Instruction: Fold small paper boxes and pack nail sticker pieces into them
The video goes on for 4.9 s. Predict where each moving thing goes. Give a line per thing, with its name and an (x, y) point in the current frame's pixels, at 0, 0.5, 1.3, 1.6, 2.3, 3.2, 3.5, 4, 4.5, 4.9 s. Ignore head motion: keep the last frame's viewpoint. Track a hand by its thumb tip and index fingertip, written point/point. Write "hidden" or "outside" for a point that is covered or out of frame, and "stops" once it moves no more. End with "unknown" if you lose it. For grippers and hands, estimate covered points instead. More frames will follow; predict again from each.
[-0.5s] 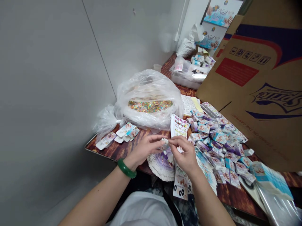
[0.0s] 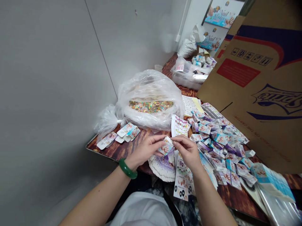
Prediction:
long nail sticker sheet: (182, 165) (182, 165) (189, 160) (187, 159) (190, 157) (180, 148) (179, 147) (172, 141) (173, 143) (175, 143)
left hand: (167, 143)/(169, 137) (167, 141)/(168, 136) (173, 142)/(171, 141) (171, 143)/(168, 142) (182, 143)/(182, 140) (173, 142)/(170, 144) (170, 147)/(169, 147) (170, 138)/(170, 140) (147, 108)/(145, 106) (147, 107)/(146, 107)
right hand: (174, 142)/(170, 140) (170, 145)/(167, 139) (188, 142)/(192, 139) (186, 145)/(188, 135) (191, 140)/(190, 130) (173, 150)/(170, 144) (180, 141)/(179, 145) (171, 139)/(171, 141) (170, 141)/(170, 145) (173, 141)/(172, 145)

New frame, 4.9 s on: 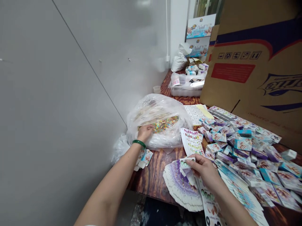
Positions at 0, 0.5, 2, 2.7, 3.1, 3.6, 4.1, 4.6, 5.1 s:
small blue and white paper box: hidden hidden (174, 159) (176, 163) (177, 163) (179, 160) (183, 163) stops
small packet of colorful pieces: hidden (177, 158) (185, 160) hidden hidden hidden hidden hidden hidden
left hand: (154, 127)/(153, 127) (180, 155)/(180, 154) (175, 159)/(173, 153) (174, 159)/(174, 157) (173, 158)/(174, 157) (173, 157)/(176, 158) (183, 165)/(183, 163) (180, 159)/(180, 158) (183, 164)/(182, 159)
right hand: (186, 160)/(187, 163) (186, 157)/(186, 159) (187, 158)/(188, 159) (184, 163)/(184, 163) (184, 163)/(184, 166) (185, 164)/(185, 169) (187, 164)/(185, 167) (185, 160)/(184, 157) (184, 160)/(184, 161)

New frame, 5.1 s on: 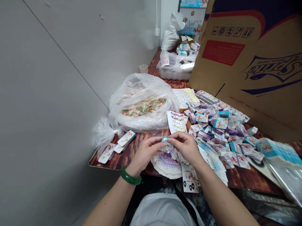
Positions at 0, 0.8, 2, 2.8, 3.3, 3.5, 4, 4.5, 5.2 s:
small blue and white paper box: (166, 144) (218, 118) hidden hidden hidden hidden hidden hidden hidden
small blue and white paper box: (126, 138) (126, 138) (126, 138) (126, 138) (126, 138) (126, 138) (126, 138) (126, 138) (131, 132)
long nail sticker sheet: hidden (185, 151) (182, 139) (170, 144) (169, 143) (171, 144) (173, 140) (168, 143) (173, 144)
small packet of colorful pieces: hidden hidden hidden hidden hidden hidden (138, 111) (166, 143) hidden
left hand: (166, 143)/(166, 139) (165, 140)/(166, 138) (176, 148)/(174, 146) (167, 145)/(166, 146) (159, 127)/(160, 132) (141, 111)/(142, 111) (140, 110)/(140, 111) (166, 142)/(167, 139) (136, 134)/(133, 123)
right hand: (167, 139)/(167, 140) (210, 121)/(218, 115) (189, 133)/(189, 135) (169, 141)/(170, 145) (167, 141)/(168, 142) (169, 142)/(170, 145) (171, 137)/(174, 142) (167, 143)/(166, 146) (172, 142)/(175, 147)

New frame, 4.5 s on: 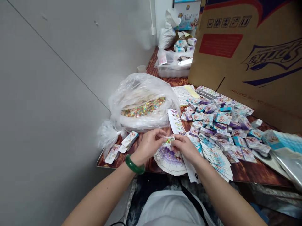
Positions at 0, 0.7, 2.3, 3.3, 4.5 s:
small blue and white paper box: (130, 139) (133, 131) (166, 139) (169, 138) (168, 145)
left hand: (168, 139)/(168, 136) (139, 133)/(135, 123) (163, 138)/(161, 134) unknown
right hand: (169, 140)/(169, 143) (174, 139)/(177, 144) (172, 140)/(173, 143) (173, 140)/(175, 146) (171, 141)/(170, 141)

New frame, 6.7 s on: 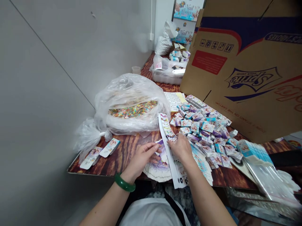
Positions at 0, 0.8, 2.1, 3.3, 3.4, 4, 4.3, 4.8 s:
long nail sticker sheet: hidden (179, 150) (159, 143) (158, 146) (159, 147) (158, 148) (164, 142) (156, 147)
stack of nail sticker sheets: (170, 141) (171, 132) stops
small packet of colorful pieces: hidden hidden hidden hidden hidden hidden (144, 131) (154, 148)
left hand: (161, 146)/(161, 147) (163, 146)/(165, 147) (159, 146)/(160, 146) (128, 114)/(129, 115) (127, 114)/(125, 112) (126, 115)/(124, 114) (143, 130)/(145, 127) (153, 147)/(152, 145)
right hand: (169, 140)/(177, 135) (179, 135)/(179, 140) (161, 148)/(161, 137) (157, 144)/(158, 149) (158, 144)/(159, 149) (158, 146)/(159, 151) (163, 141)/(163, 144) (157, 145)/(153, 145)

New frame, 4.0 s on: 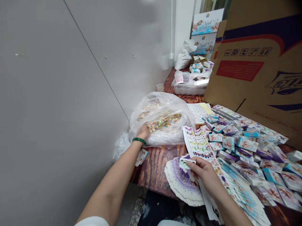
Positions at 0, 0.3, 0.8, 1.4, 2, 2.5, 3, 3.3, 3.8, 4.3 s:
small blue and white paper box: (141, 156) (141, 156) (141, 156) (144, 154) (172, 158) (179, 163) (179, 165) (180, 166) stops
long nail sticker sheet: (187, 163) (193, 158) (185, 162) (190, 163) (189, 159) (192, 161) (185, 162) (184, 163) (183, 164) hidden
small packet of colorful pieces: hidden (171, 145) (182, 163) (184, 161) (185, 159) (188, 162) hidden hidden hidden hidden
left hand: (154, 128)/(152, 126) (170, 143)/(172, 140) (182, 161)/(180, 159) (147, 157)/(143, 148) (171, 166)/(167, 153) (174, 168)/(171, 158) (176, 167)/(173, 160) (177, 163)/(174, 161) (176, 161)/(175, 161) (177, 159)/(176, 159)
right hand: (187, 161)/(188, 167) (192, 157)/(192, 159) (185, 160)/(180, 159) (188, 161)/(187, 162) (188, 157)/(187, 157) (189, 159)/(189, 160) (185, 163)/(183, 162) (184, 164)/(185, 165) (184, 165)/(181, 164) (184, 164)/(181, 165)

